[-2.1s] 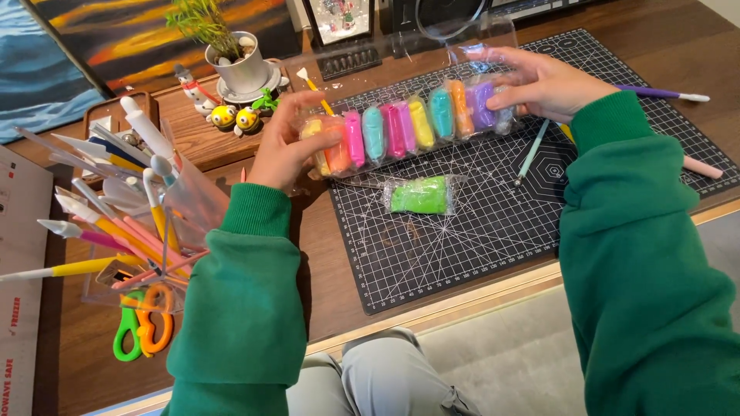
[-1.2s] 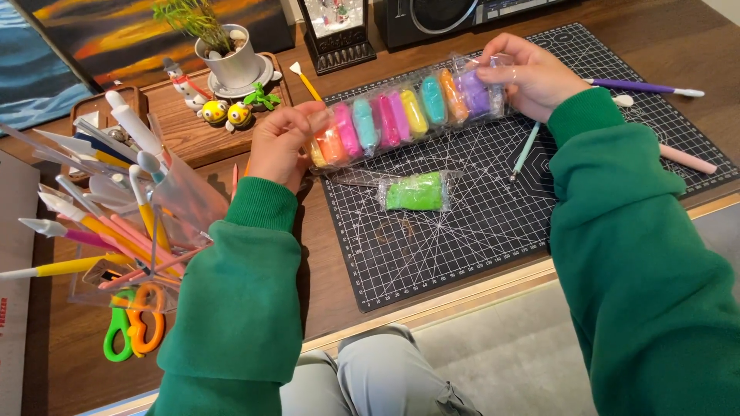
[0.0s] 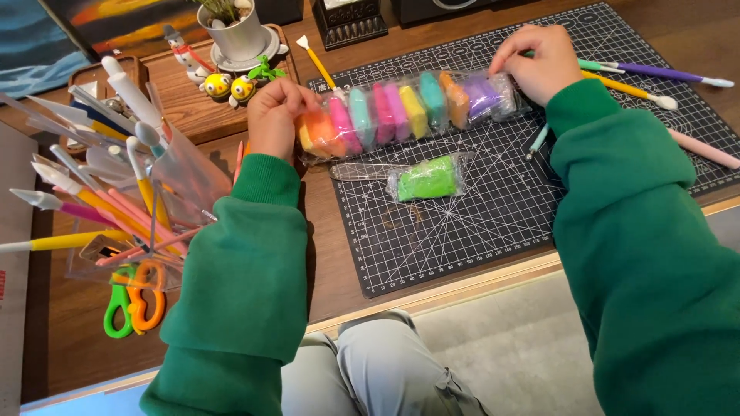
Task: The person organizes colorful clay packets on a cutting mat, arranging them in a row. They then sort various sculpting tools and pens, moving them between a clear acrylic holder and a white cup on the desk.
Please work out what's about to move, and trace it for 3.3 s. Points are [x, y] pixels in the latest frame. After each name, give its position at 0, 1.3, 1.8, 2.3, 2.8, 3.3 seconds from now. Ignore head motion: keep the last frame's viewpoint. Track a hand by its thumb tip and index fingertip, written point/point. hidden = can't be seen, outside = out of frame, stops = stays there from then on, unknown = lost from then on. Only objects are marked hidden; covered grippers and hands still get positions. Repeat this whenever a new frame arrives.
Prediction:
clear pack of colorful clay packets: [407, 112] [399, 105] [366, 94] [383, 105] [390, 102] [393, 97]
left hand: [301, 120]/[295, 112] [358, 128]/[331, 106] [343, 123]/[314, 109] [363, 134]/[328, 120] [358, 135]/[347, 78] [366, 125]/[357, 86]
right hand: [504, 58]/[491, 67] [502, 79]/[510, 68] [490, 58]/[496, 19] [434, 109]/[418, 70] [441, 119]/[446, 35] [462, 104]/[461, 58]

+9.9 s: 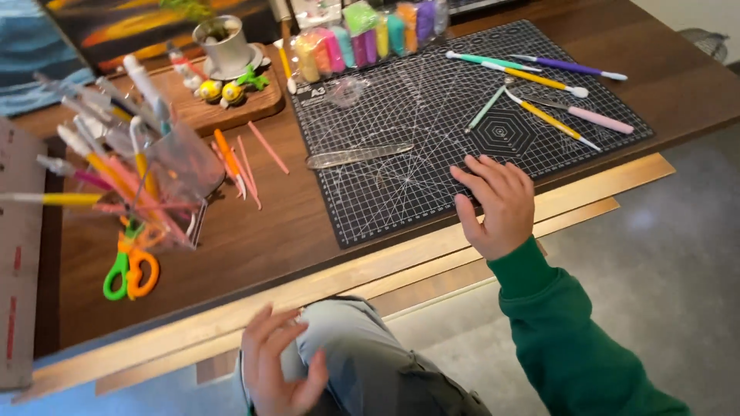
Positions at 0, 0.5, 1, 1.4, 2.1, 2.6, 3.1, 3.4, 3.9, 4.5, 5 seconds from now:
thin pink sculpting tool: [268, 148] [268, 148] [268, 148] [268, 148] [268, 148] [268, 148] [268, 148] [268, 148] [268, 148] [268, 148] [263, 127]
left hand: [317, 349]/[302, 326] [387, 235]/[372, 201] [384, 235]/[366, 202] [392, 239]/[369, 193] [395, 238]/[356, 208] [394, 236]/[364, 207] [397, 242]/[359, 211] [395, 238]/[361, 208] [394, 238]/[362, 206] [379, 242]/[350, 212] [264, 164]/[245, 139]
right hand: [459, 194]/[453, 169] [457, 198]/[452, 175] [459, 202]/[453, 175] [466, 193]/[455, 170] [480, 183]/[459, 169] [477, 187]/[462, 173] [479, 189]/[461, 174] [477, 187]/[461, 172] [478, 187]/[459, 173] [247, 152]/[257, 135] [265, 115]/[262, 118]

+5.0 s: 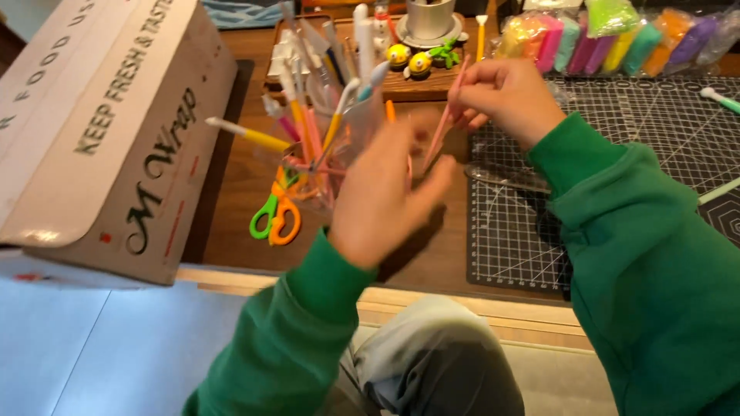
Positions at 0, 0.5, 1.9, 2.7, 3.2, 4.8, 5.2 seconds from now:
clear acrylic holder with sculpting tools: [321, 179] [321, 179] [321, 179] [308, 189] [318, 212] [523, 143] [534, 141]
thin pink sculpting tool: [446, 113] [430, 92] [457, 139] [249, 186] [238, 215] [508, 97] [503, 30]
thin pink sculpting tool: hidden hidden [470, 92] [510, 128] [511, 88] hidden [608, 33]
left hand: [448, 163]/[441, 129] [436, 100]/[452, 77] [463, 147]/[469, 143] [337, 194]/[276, 204] [322, 216]/[263, 221] [545, 146]/[497, 124] [511, 53]/[527, 39]
right hand: [454, 100]/[450, 103] [444, 147]/[440, 127] [481, 110]/[476, 111] [511, 175]/[512, 158] [503, 122]/[510, 93] [603, 27]/[626, 48] [591, 45]/outside

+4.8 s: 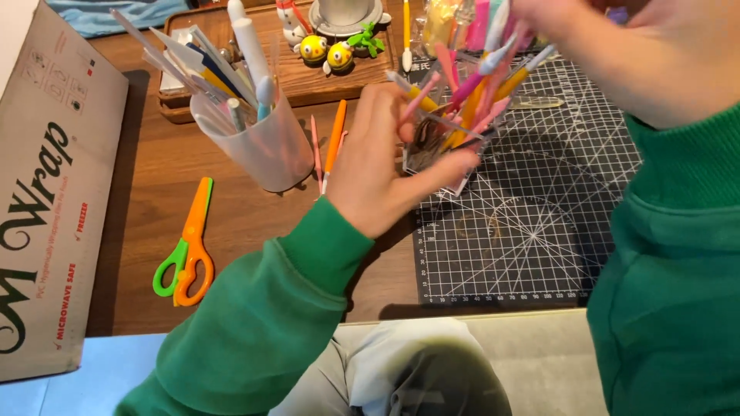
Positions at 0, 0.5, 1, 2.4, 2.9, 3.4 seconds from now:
orange sculpting tool with white tip: [334, 139] hidden hidden [339, 144] [355, 157] [324, 71]
thin pink sculpting tool: [419, 97] [379, 24] hidden hidden hidden hidden
thin pink sculpting tool: [340, 150] hidden hidden hidden [346, 168] [352, 83]
thin pink sculpting tool: [316, 150] hidden hidden hidden [348, 156] [311, 100]
left hand: [467, 154]/[412, 130] [392, 56]/[412, 33] [469, 77]/[462, 77] [313, 187]/[314, 184] [315, 191]/[318, 190] [331, 145]/[356, 141]
right hand: outside/[544, 22] [502, 25]/outside [494, 52]/[476, 36] [509, 22]/[508, 8] [504, 17]/[505, 8] outside/[548, 21]

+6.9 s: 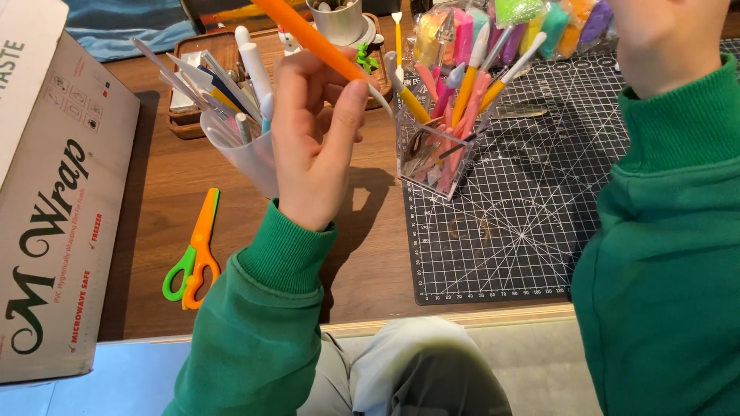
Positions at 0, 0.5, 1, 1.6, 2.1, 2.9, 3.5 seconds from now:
orange sculpting tool with white tip: [318, 44] [365, 62] [203, 175] [209, 292] [207, 318] [216, 125] [177, 124]
left hand: [358, 88]/[343, 66] [361, 121]/[360, 85] [181, 211]/[169, 202] [189, 315]/[179, 306] [182, 336]/[176, 326] [192, 96]/[222, 133] [152, 120]/[196, 71]
right hand: outside/[617, 16] [509, 11]/[506, 20] [508, 11]/[504, 25] outside/[509, 10] [498, 18]/[486, 12] [488, 40]/[483, 14] [498, 27]/[486, 17]

